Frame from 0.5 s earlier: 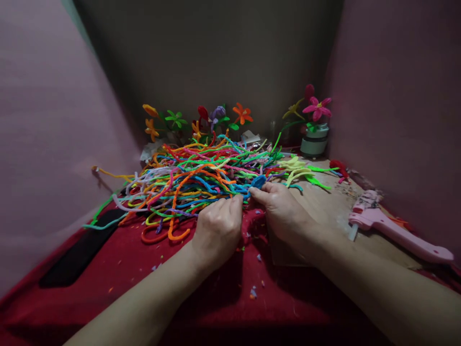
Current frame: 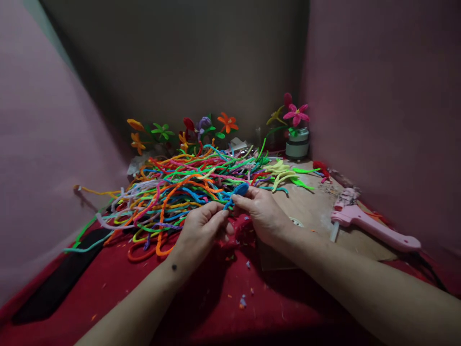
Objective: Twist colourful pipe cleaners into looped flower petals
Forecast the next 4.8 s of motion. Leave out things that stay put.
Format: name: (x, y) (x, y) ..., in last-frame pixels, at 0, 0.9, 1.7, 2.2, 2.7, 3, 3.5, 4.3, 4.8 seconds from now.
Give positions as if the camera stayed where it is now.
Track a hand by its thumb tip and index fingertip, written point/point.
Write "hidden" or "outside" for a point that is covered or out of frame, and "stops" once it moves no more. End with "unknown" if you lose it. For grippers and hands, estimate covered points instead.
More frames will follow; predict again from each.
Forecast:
blue pipe cleaner petal with twisted stem: (238, 192) hidden (295, 199) stops
long blue pipe cleaner: hidden hidden (221, 197) (218, 207) (208, 191) (202, 184) (324, 114) (240, 182) (216, 205)
left hand: (230, 212)/(231, 221) (264, 187)/(269, 186) (197, 203)/(201, 203) (205, 213)/(216, 207) (183, 194)/(189, 191) (178, 194)/(181, 192) (220, 215)/(222, 196) (178, 183)/(190, 187) (164, 182)/(176, 177)
right hand: (231, 198)/(234, 200) (254, 175)/(250, 168) (236, 194)/(234, 199) (223, 213)/(219, 217) (237, 195)/(229, 194) (239, 194)/(229, 194) (310, 125)/(302, 127) (268, 153)/(259, 155) (262, 155)/(244, 171)

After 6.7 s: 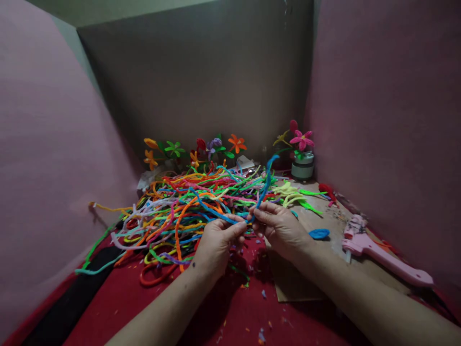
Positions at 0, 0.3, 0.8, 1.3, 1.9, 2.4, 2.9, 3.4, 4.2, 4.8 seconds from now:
long blue pipe cleaner: (249, 218) (240, 214) (237, 212) (236, 209) (228, 221) (231, 223) (226, 229) (224, 222) (228, 213) (225, 210)
left hand: (246, 223)/(243, 225) (246, 224)/(244, 221) (248, 227)/(243, 219) (250, 228)/(249, 223) (224, 205)/(221, 215) (230, 212)/(229, 212) (222, 208)/(216, 215) (195, 193)/(194, 199) (244, 227)/(241, 233) (241, 223)/(237, 235)
right hand: (254, 210)/(255, 211) (246, 226)/(249, 226) (246, 235)/(252, 242) (248, 241)/(247, 241) (243, 248)/(249, 253) (243, 248)/(249, 251) (241, 259)/(247, 263) (241, 253)/(249, 256) (245, 236)/(243, 249) (243, 232)/(242, 245)

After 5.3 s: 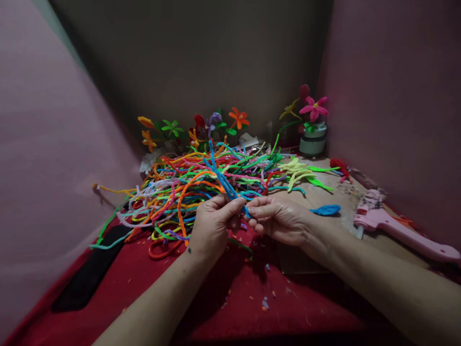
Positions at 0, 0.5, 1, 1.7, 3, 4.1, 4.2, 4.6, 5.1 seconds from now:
long blue pipe cleaner: (227, 186) (226, 185) (227, 185) (229, 191) (245, 198) (246, 209) (242, 210) (238, 219) (235, 231)
left hand: (244, 200)/(241, 210) (242, 199)/(238, 212) (246, 201)/(241, 211) (243, 196)/(236, 210) (247, 211)/(249, 209) (244, 223)/(241, 229) (243, 223)/(240, 233) (244, 219)/(236, 225) (240, 224)/(240, 225)
right hand: (250, 213)/(252, 209) (245, 216)/(249, 230) (243, 217)/(245, 225) (244, 216)/(248, 222) (247, 209)/(252, 218) (246, 225)/(252, 230) (245, 228)/(251, 233) (254, 225)/(251, 231) (243, 222)/(246, 232)

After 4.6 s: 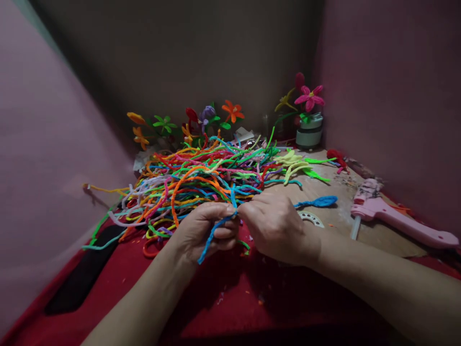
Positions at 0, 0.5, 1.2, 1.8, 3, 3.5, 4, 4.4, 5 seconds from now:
long blue pipe cleaner: (230, 213) (227, 226) (233, 199) (236, 206) (239, 214) (241, 217) (243, 218) (244, 218) (249, 194)
left hand: (236, 214)/(228, 221) (232, 219)/(232, 219) (229, 203)/(228, 205) (229, 209)/(227, 219) (237, 205)/(232, 210) (236, 208)/(233, 213) (237, 207)/(233, 214) (237, 203)/(231, 206) (250, 224)/(260, 224)
right hand: (247, 219)/(245, 226) (235, 216)/(239, 227) (236, 206)/(240, 214) (244, 194)/(249, 209) (236, 220)/(237, 228) (236, 223)/(240, 230) (235, 223)/(240, 229) (237, 217)/(241, 222) (245, 200)/(250, 201)

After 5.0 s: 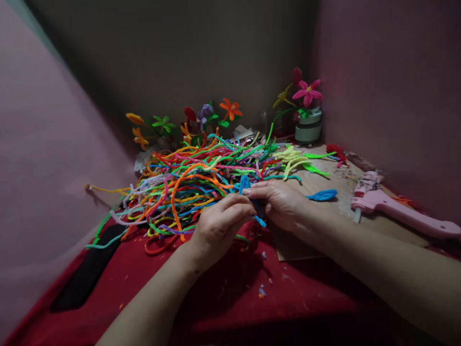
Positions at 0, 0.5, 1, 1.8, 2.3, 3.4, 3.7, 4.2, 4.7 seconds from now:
left hand: (248, 218)/(259, 217) (238, 206)/(239, 208) (242, 209)/(240, 214) (236, 200)/(226, 185) (243, 207)/(240, 213) (246, 216)/(245, 205) (248, 215)/(245, 210) (245, 201)/(242, 211) (238, 199)/(235, 202)
right hand: (243, 195)/(249, 196) (242, 200)/(249, 202) (244, 201)/(248, 204) (244, 198)/(250, 202) (242, 204)/(249, 207) (244, 198)/(249, 199) (245, 198)/(251, 197) (242, 200)/(247, 202) (236, 207)/(239, 208)

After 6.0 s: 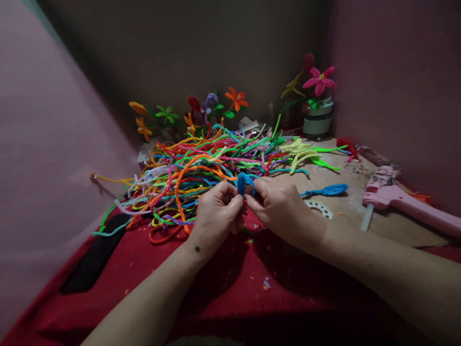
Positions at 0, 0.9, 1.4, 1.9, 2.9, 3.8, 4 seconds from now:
left hand: (245, 198)/(240, 202) (242, 196)/(238, 200) (244, 192)/(238, 183) (245, 194)/(242, 185) (241, 194)/(246, 185) (239, 199)/(238, 209) (234, 200)/(235, 210)
right hand: (247, 194)/(251, 201) (241, 197)/(247, 202) (250, 190)/(254, 202) (251, 189)/(259, 202) (244, 190)/(246, 190) stops

